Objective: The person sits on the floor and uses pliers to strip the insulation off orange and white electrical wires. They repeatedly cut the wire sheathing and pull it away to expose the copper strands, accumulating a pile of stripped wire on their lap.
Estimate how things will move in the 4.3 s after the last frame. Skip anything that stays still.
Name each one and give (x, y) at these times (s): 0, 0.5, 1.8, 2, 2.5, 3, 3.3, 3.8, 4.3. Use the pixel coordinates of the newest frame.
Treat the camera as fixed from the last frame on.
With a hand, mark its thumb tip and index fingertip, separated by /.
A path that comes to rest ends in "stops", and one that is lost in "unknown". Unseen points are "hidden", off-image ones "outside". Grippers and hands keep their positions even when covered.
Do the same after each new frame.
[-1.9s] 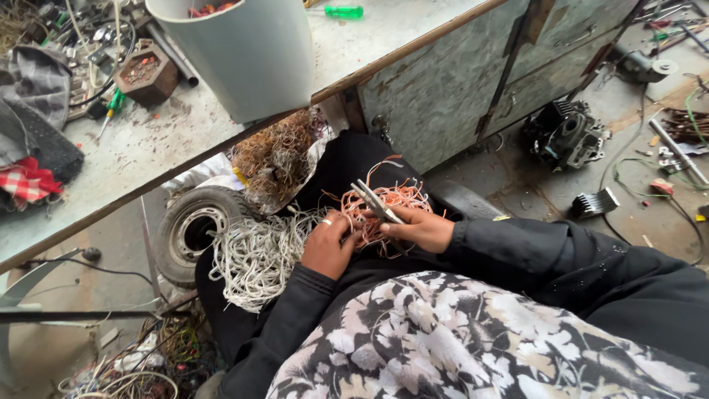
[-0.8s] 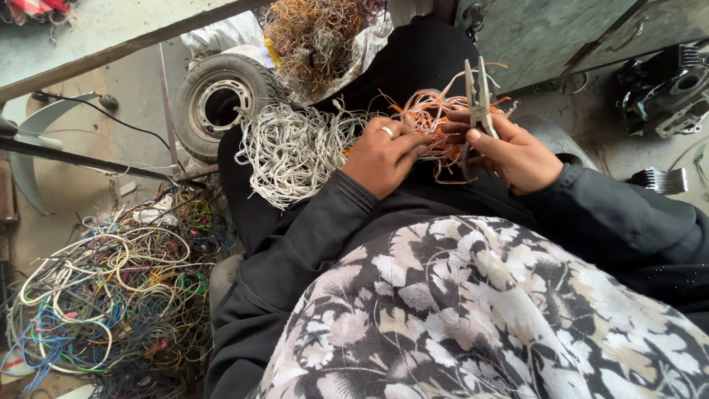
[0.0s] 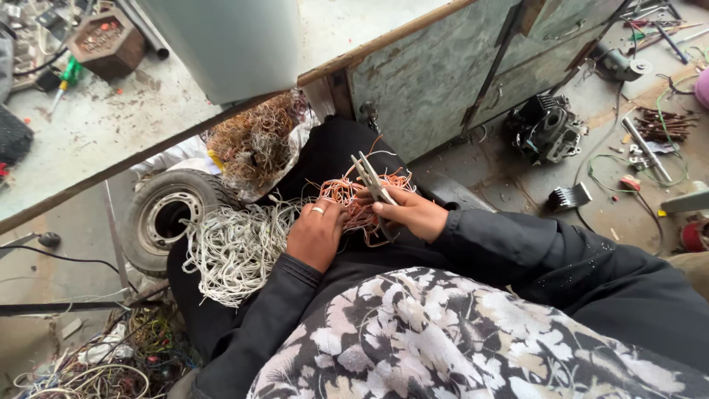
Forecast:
metal needle-nose pliers: (376, 188) (373, 192) (369, 194) (365, 202) (359, 216) (362, 221) (359, 221) (356, 217) (359, 212)
left hand: (345, 218)/(342, 210) (338, 228)/(349, 216) (334, 214)/(331, 207) (329, 213)/(325, 206) (319, 209)/(316, 199) (327, 210)/(324, 202) (326, 210)/(323, 202) (322, 205)/(318, 197) (326, 210)/(321, 200)
right hand: (378, 207)/(360, 194) (373, 211)/(357, 198) (371, 215)/(354, 200) (374, 224)/(354, 208) (368, 238)/(346, 224) (374, 244)/(354, 231) (369, 242)/(351, 231) (367, 239)/(350, 230) (367, 235)/(353, 227)

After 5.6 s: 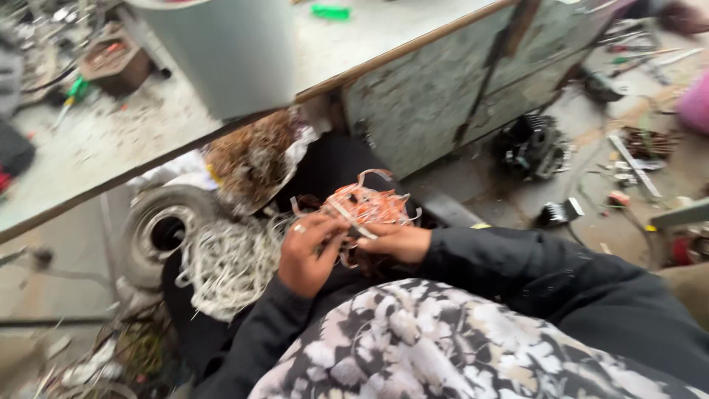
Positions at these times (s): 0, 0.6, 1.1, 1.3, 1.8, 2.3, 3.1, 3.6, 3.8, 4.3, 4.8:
metal needle-nose pliers: (357, 225) (368, 212) (369, 199) (382, 189) (368, 207) (369, 212) (376, 203) (375, 202) (377, 204) (379, 203) (374, 213)
tangled orange wire bundle: (364, 212) (365, 213) (343, 215) (351, 212) (354, 217) (337, 220) (345, 228) stops
left hand: (342, 234)/(342, 223) (318, 220)/(315, 215) (332, 242)/(330, 234) (339, 241)/(348, 220) (345, 231)/(347, 217) (336, 230)/(332, 213) (338, 219)/(340, 213) (334, 225)/(329, 217) (342, 227)/(335, 218) (349, 235)/(342, 220) (338, 231)/(337, 221)
right hand: (360, 241)/(342, 236) (366, 233)/(352, 221) (375, 221)/(357, 198) (385, 214)/(370, 197) (372, 224)/(356, 205) (373, 226)/(356, 206) (377, 217)/(358, 199) (378, 217)/(358, 201) (379, 217)/(358, 200) (380, 217)/(360, 200) (378, 228)/(359, 208)

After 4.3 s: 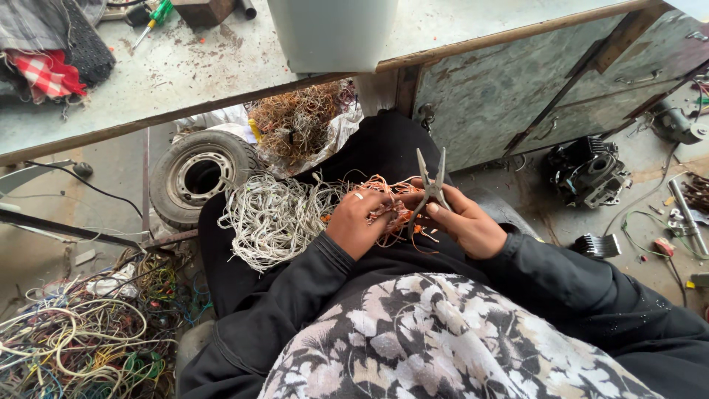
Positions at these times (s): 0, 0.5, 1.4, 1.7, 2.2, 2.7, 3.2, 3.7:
metal needle-nose pliers: (433, 190) (424, 199) (433, 189) (435, 188) (434, 189) (431, 190) (432, 190) (423, 202)
right hand: (432, 204)/(413, 182) (426, 214)/(409, 190) (434, 204)/(418, 180) (436, 201)/(420, 179) (434, 203)/(418, 179) (432, 204)/(417, 180) (432, 205)/(418, 181) (425, 219)/(408, 193)

